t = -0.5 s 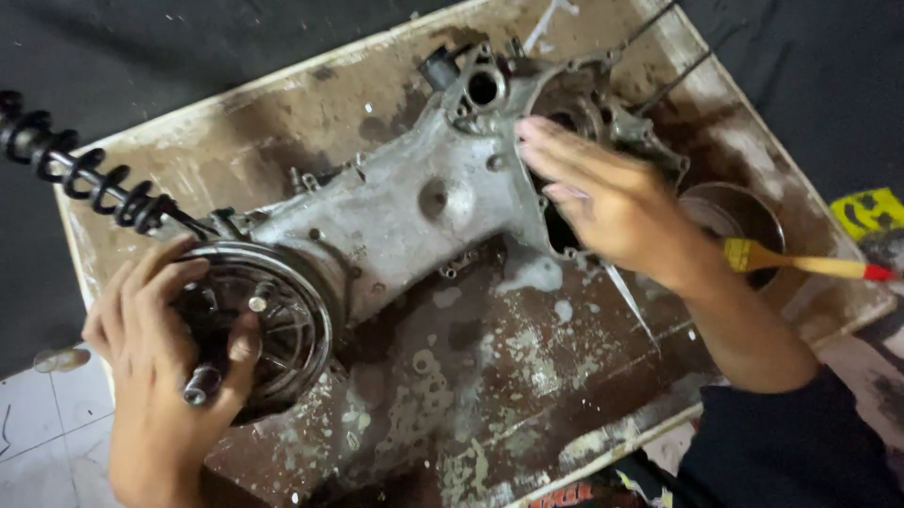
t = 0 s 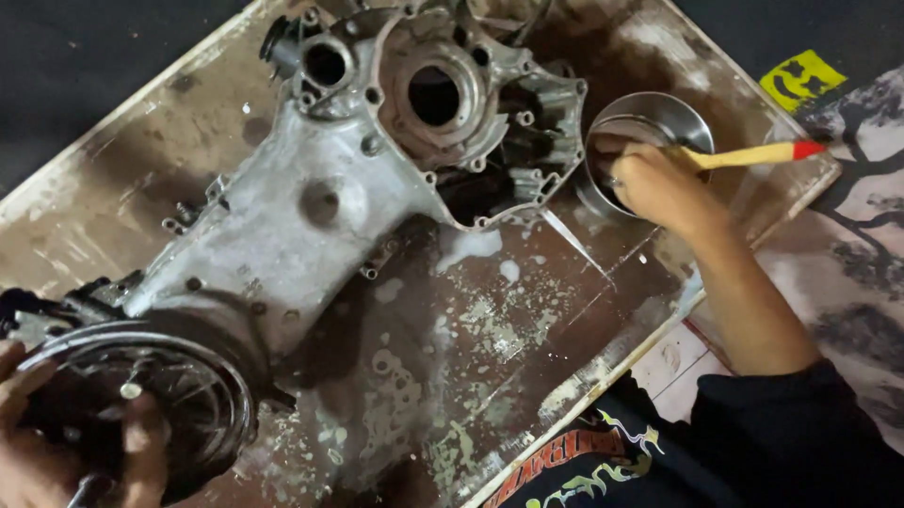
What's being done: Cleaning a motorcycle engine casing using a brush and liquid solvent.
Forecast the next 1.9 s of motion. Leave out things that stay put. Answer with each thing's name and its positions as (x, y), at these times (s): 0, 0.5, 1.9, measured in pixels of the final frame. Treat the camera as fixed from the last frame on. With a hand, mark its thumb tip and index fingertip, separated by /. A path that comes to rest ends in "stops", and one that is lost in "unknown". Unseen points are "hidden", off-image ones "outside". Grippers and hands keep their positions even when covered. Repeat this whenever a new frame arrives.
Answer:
yellow paintbrush with red tip: (746, 155) (711, 154) (692, 162)
small brownish scrubbing pad: (609, 150) hidden (434, 100)
left hand: (146, 405)/(59, 387) (144, 409)/(69, 388) (136, 421)/(43, 382)
right hand: (624, 184)/(617, 182) (631, 179)/(629, 170) (429, 70)/(417, 58)

